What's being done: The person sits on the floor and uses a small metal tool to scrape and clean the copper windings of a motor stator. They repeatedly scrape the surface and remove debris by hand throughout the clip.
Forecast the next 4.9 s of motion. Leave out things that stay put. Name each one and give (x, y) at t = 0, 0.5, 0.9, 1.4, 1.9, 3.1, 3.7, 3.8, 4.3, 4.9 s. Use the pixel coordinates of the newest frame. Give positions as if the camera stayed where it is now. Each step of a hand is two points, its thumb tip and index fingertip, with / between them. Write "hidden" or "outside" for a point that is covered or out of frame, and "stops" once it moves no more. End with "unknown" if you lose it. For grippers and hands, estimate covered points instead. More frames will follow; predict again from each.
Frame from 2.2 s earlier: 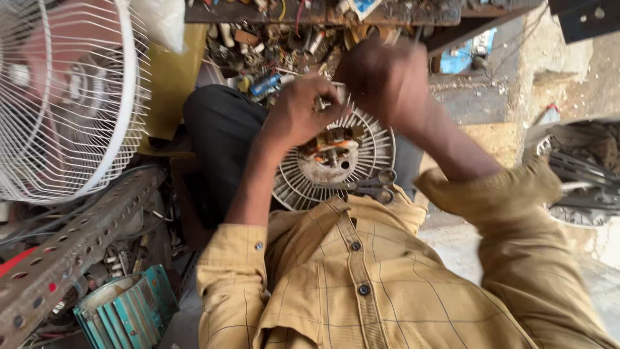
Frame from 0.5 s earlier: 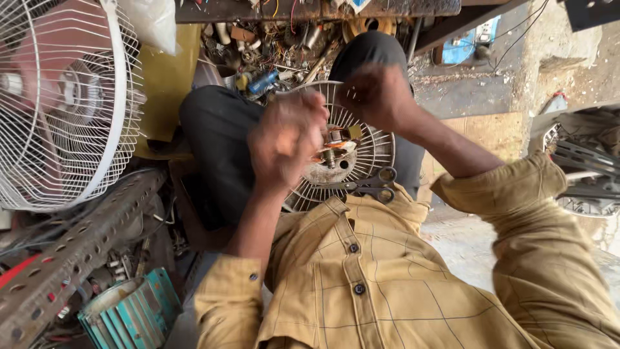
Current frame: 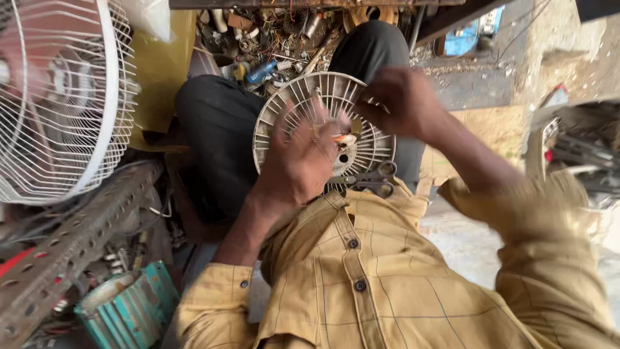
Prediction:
motor core with copper windings: (339, 134) (335, 131) (329, 136) (329, 136) (316, 130) (329, 139) stops
left hand: (334, 156)/(336, 149) (333, 135)/(341, 123) (329, 102)/(323, 93) (314, 118)/(314, 115) (300, 147)/(305, 138) (320, 94)/(303, 89) (334, 88)/(321, 89) (340, 107)/(323, 105) (315, 99)/(313, 98) (318, 100)/(313, 95)
right hand: (362, 109)/(369, 104) (364, 157)/(362, 153) (332, 98)/(333, 84) (340, 78)/(342, 72) (344, 140)/(345, 137) (328, 74)/(332, 72) (341, 59)/(344, 60) (342, 93)/(340, 92) (339, 77)/(347, 74) (342, 71)/(344, 72)

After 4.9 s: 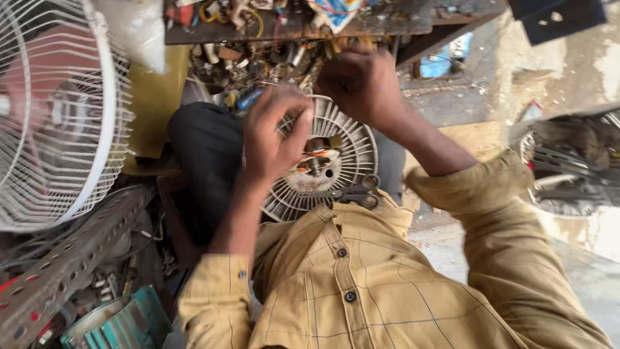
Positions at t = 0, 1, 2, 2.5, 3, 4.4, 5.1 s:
motor core with copper windings: (316, 156) (316, 156) (313, 187) (300, 154) (309, 149) (323, 157) (318, 157)
left hand: (304, 121)/(299, 116) (287, 114)/(279, 108) (303, 181)/(297, 156) (269, 124)/(263, 102) (287, 155)/(283, 148) (319, 170)/(311, 154) (300, 140)/(298, 137)
right hand: (325, 94)/(327, 94) (291, 107)/(292, 95) (326, 115)/(331, 92) (316, 164)/(318, 143) (313, 160)/(315, 143) (335, 149)/(323, 143) (321, 113)/(326, 108)

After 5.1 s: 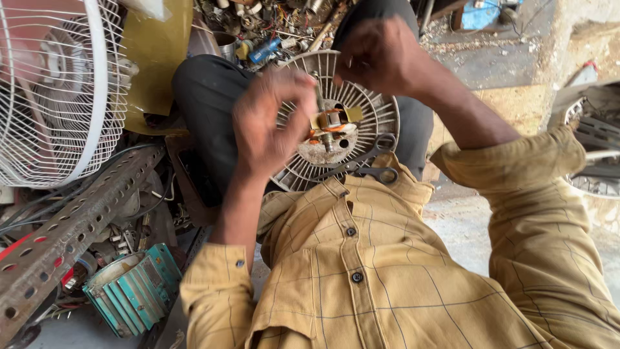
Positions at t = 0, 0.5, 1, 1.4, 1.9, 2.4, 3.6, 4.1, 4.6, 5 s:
left hand: (311, 105)/(310, 101) (338, 140)/(332, 133) (327, 82)/(327, 72) (333, 82)/(322, 77) (303, 100)/(304, 93) (329, 134)/(329, 125) (332, 136)/(333, 134) (335, 133)/(336, 114) (333, 128)/(322, 85) (333, 92)/(313, 86)
right hand: (338, 72)/(344, 67) (375, 108)/(374, 107) (346, 156)/(349, 152) (345, 55)/(348, 58) (346, 62)/(352, 59) (355, 89)/(361, 84) (354, 81)/(357, 74) (365, 95)/(370, 95) (372, 147)/(359, 143) (344, 88)/(332, 84)

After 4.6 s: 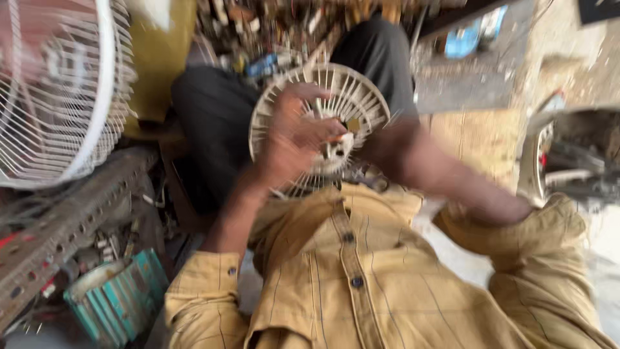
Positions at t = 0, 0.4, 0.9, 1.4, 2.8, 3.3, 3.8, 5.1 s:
motor core with copper windings: (335, 132) (330, 136) (330, 136) (330, 136) (303, 129) (312, 126) stops
left hand: (333, 137)/(324, 96) (330, 105)/(311, 99) (325, 94)/(319, 88) (314, 131)/(315, 126) (303, 149)/(314, 134) (304, 91)/(300, 81) (297, 135)/(305, 121) (313, 150)/(313, 140)
right hand: (367, 158)/(355, 154) (340, 102)/(329, 98) (341, 71)/(343, 71) (337, 81)/(343, 75) (333, 125)/(329, 121) (314, 73)/(316, 68) (347, 78)/(350, 74) (326, 124)/(319, 97)

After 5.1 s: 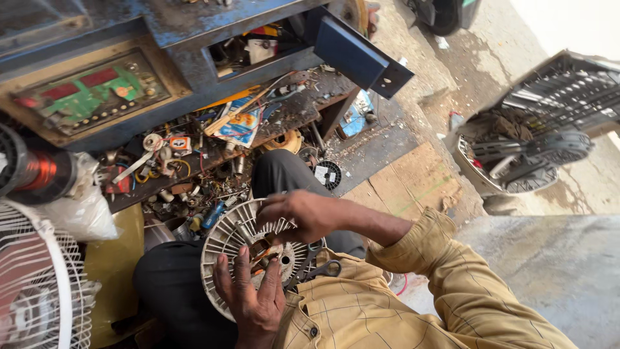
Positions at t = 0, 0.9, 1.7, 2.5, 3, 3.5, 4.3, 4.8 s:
motor core with copper windings: (264, 252) (250, 252) (263, 248) (257, 250) (259, 251) (260, 251) (245, 265) (260, 255)
left hand: (280, 269)/(275, 261) (249, 278)/(241, 261) (266, 251)/(261, 237) (248, 264)/(241, 254) (244, 260)/(237, 255) (245, 261)/(240, 257) (240, 242)/(242, 234) (265, 267)/(262, 254)
right hand: (275, 244)/(259, 228) (245, 239)/(242, 234) (249, 231)/(243, 226) (248, 238)/(246, 231) (249, 239)/(247, 232) (248, 239)/(247, 231) (242, 263)/(251, 256) (274, 242)/(272, 236)

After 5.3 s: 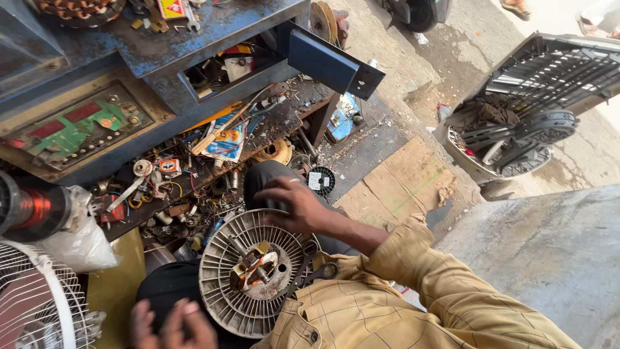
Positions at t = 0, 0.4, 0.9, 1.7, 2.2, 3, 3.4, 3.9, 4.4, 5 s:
left hand: (184, 300)/(175, 302) (208, 290)/(197, 285) (187, 262)/(200, 247) (187, 255)/(197, 247) (191, 258)/(198, 249) (191, 262)/(193, 249) (192, 261)/(194, 249) (192, 253)/(197, 239) (192, 247)/(195, 234) (192, 254)/(194, 241)
right hand: (266, 221)/(261, 201) (345, 207)/(343, 207) (324, 251)/(344, 270) (316, 261)/(340, 264) (315, 260)/(335, 266) (313, 258)/(334, 266) stops

